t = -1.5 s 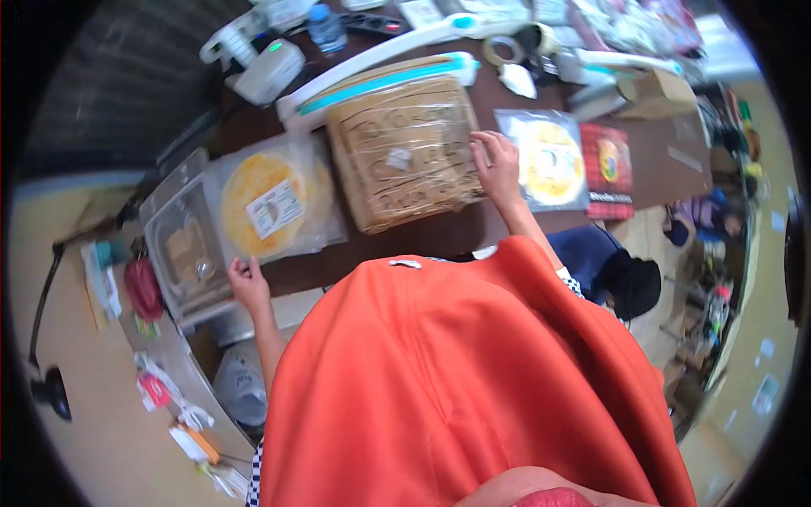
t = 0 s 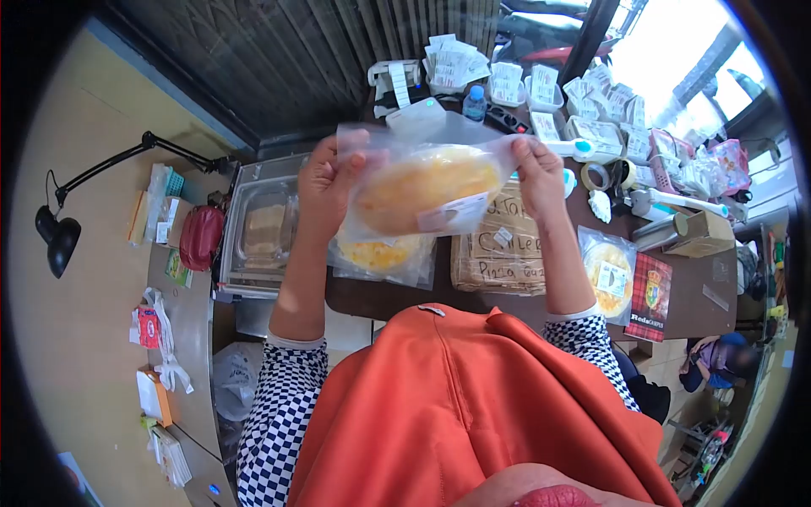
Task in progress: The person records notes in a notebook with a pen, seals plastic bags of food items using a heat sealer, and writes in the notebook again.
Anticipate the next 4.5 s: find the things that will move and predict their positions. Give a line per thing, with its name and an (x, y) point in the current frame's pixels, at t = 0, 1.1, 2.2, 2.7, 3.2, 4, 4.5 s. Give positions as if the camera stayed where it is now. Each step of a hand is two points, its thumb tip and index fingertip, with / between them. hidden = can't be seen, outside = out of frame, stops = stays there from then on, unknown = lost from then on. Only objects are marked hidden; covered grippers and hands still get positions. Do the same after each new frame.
pizza in labeled clear bag: (424, 193) (516, 217) (516, 217) (451, 177) (372, 212) (354, 254) (351, 244)
taped cardboard block with handwriting: (499, 243) (499, 243) (499, 243) (499, 243) (515, 243) (506, 251) (505, 271)
left hand: (352, 153)/(358, 154) (501, 198)/(491, 173) (484, 183)/(466, 168) (405, 156)/(405, 156) (311, 186)/(312, 188) (302, 242)/(303, 250) (298, 236)/(300, 242)
right hand: (512, 145)/(502, 142) (543, 179)/(544, 184) (563, 230)/(562, 234) (537, 290)/(541, 300) (526, 285)/(546, 286) (514, 217)/(537, 200) (536, 288)/(561, 279)

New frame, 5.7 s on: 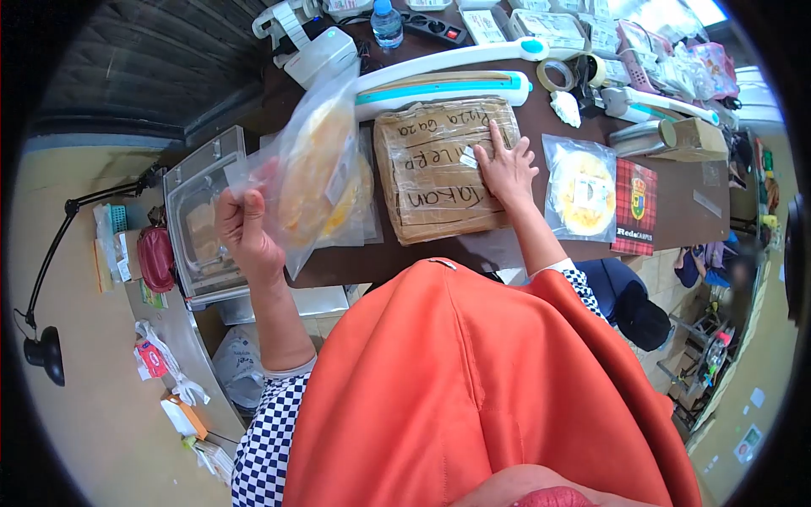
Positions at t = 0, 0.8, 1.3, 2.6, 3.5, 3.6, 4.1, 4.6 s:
pizza in labeled clear bag: (317, 165) (454, 159) (456, 137) (453, 130) stops
left hand: (251, 195)/(254, 192) (390, 111)/(392, 117) (432, 108)/(410, 92) (459, 69)/(444, 36) (445, 52)/(427, 30) (445, 51)/(427, 31) (441, 53)/(431, 38) (443, 53)/(432, 44)
right hand: (478, 149)/(496, 124) (495, 109)/(498, 116) (492, 85)/(499, 93) (459, 57)/(470, 65) (460, 61)/(469, 68) (461, 61)/(469, 68) (462, 60)/(466, 66) (458, 57)/(464, 63)

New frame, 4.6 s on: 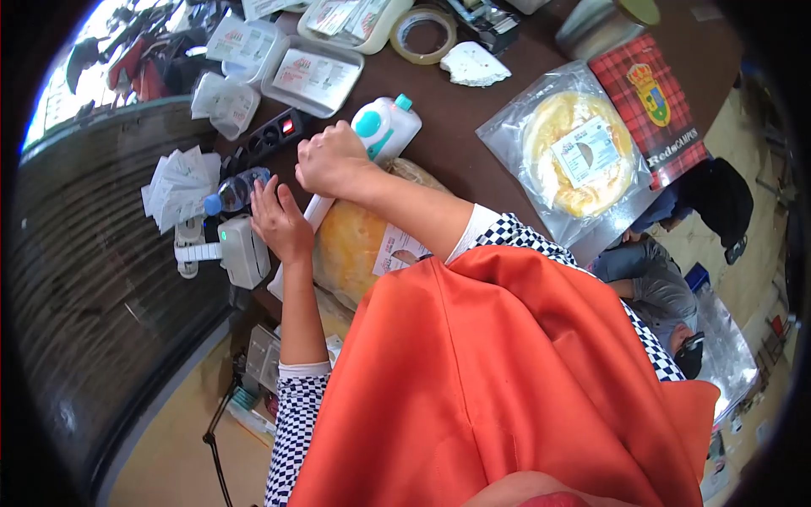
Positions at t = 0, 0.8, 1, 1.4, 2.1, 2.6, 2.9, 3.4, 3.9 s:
pizza in labeled clear bag: (370, 245) (370, 245) (370, 245) (370, 245) (382, 263) (548, 190) (598, 167) (604, 173) (604, 173)
white and teal heat sealer: (324, 203) (328, 198) (327, 197) (329, 203) (323, 222) stops
left hand: (284, 188)/(273, 177) (277, 191)/(275, 185) (277, 192)/(275, 188) (275, 195)/(273, 196) (353, 298)/(330, 295) (487, 270)/(458, 235) (435, 309)/(417, 289) (377, 364)/(365, 353) (278, 272)/(266, 264)
right hand: (300, 170)/(315, 158) (299, 168)/(318, 159) (299, 169)/(320, 159) (299, 168)/(315, 156) (407, 208)/(402, 169) (588, 167)/(584, 122) (579, 156)/(602, 112) (555, 250)/(561, 224) (555, 334)/(558, 319)

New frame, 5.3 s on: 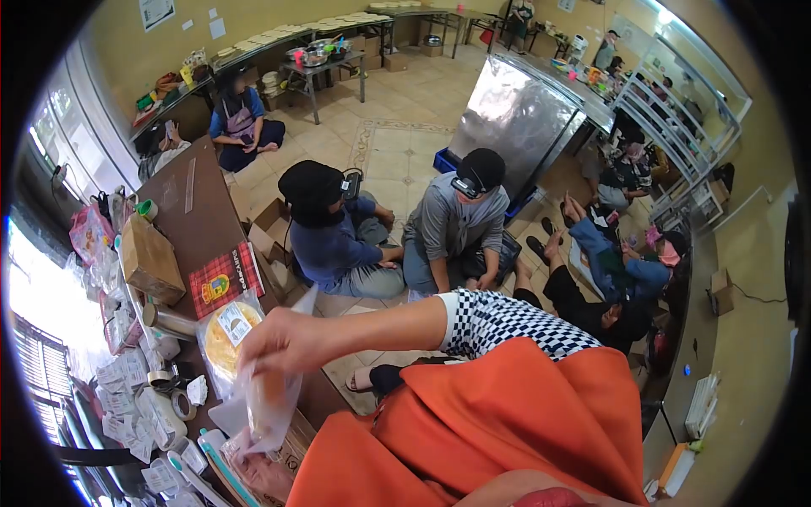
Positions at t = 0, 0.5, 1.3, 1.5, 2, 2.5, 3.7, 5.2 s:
pizza in labeled clear bag: (266, 393) (198, 393) (271, 466) (267, 468) (262, 474) (258, 476) (250, 471) (249, 475)
white and teal heat sealer: (213, 472) (213, 472) (213, 472) (213, 472) (213, 472) (242, 491) (232, 478) (240, 485)
left hand: (235, 390)/(227, 381) (218, 481)/(216, 477) outside outside (243, 451)/(227, 463) (233, 461)/(224, 470) (216, 486)/(221, 494) (256, 445)/(238, 458)
right hand: (253, 374)/(246, 371) (164, 342)/(165, 345) (214, 452)/(220, 446) (215, 456)/(218, 449) (183, 495)/(183, 485) (210, 484)/(210, 468) stops

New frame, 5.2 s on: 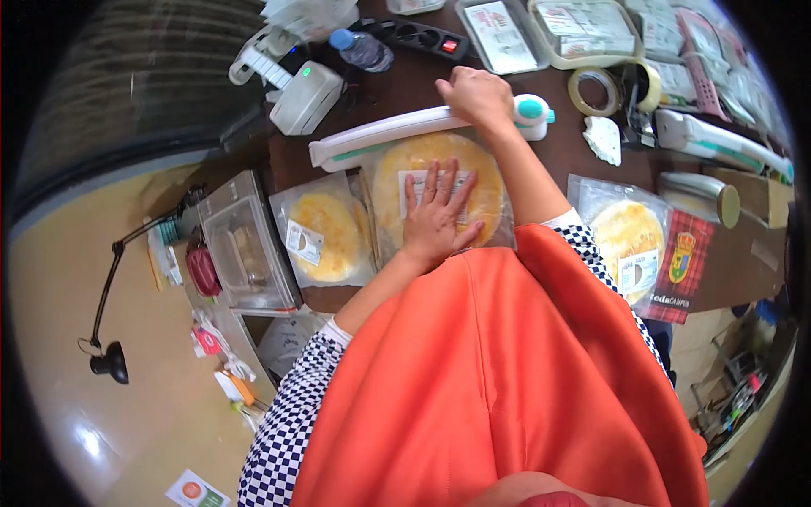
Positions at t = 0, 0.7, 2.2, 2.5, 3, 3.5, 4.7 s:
pizza in labeled clear bag: (437, 193) (441, 196) (617, 255) stops
pizza in labeled clear bag: (323, 236) (323, 236) (340, 211) (339, 211) (284, 301) (439, 250) (434, 246)
left hand: (480, 223)/(471, 175) (400, 202)/(369, 181) (287, 218)/(284, 214) (284, 198)/(283, 200) (230, 334)/(218, 330) (409, 266)/(399, 218) (422, 294)/(414, 255)
right hand: (444, 83)/(460, 84) (482, 191)/(507, 150) (492, 308)/(509, 287) (496, 340)/(510, 325) (364, 308)/(382, 263) (505, 292)/(499, 290) (434, 210)/(435, 203)

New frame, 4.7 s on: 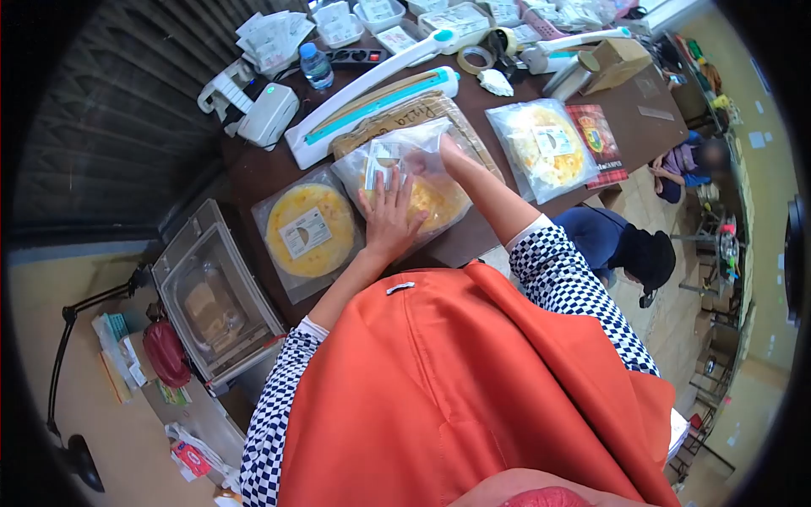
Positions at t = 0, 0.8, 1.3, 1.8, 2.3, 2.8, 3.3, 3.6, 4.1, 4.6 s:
pizza in labeled clear bag: (412, 190) (409, 184) (412, 182) (421, 179) (448, 115) (414, 163) (404, 140) (402, 134) (399, 131) (409, 125)
right hand: (405, 146)/(403, 145) (408, 154)/(412, 152) (427, 165)/(436, 165) (483, 191)/(477, 203) (536, 94)/(535, 94) (441, 94)/(442, 100) (429, 82)/(431, 88) (401, 52)/(414, 59) (383, 64)/(398, 67) (389, 69)/(402, 74)

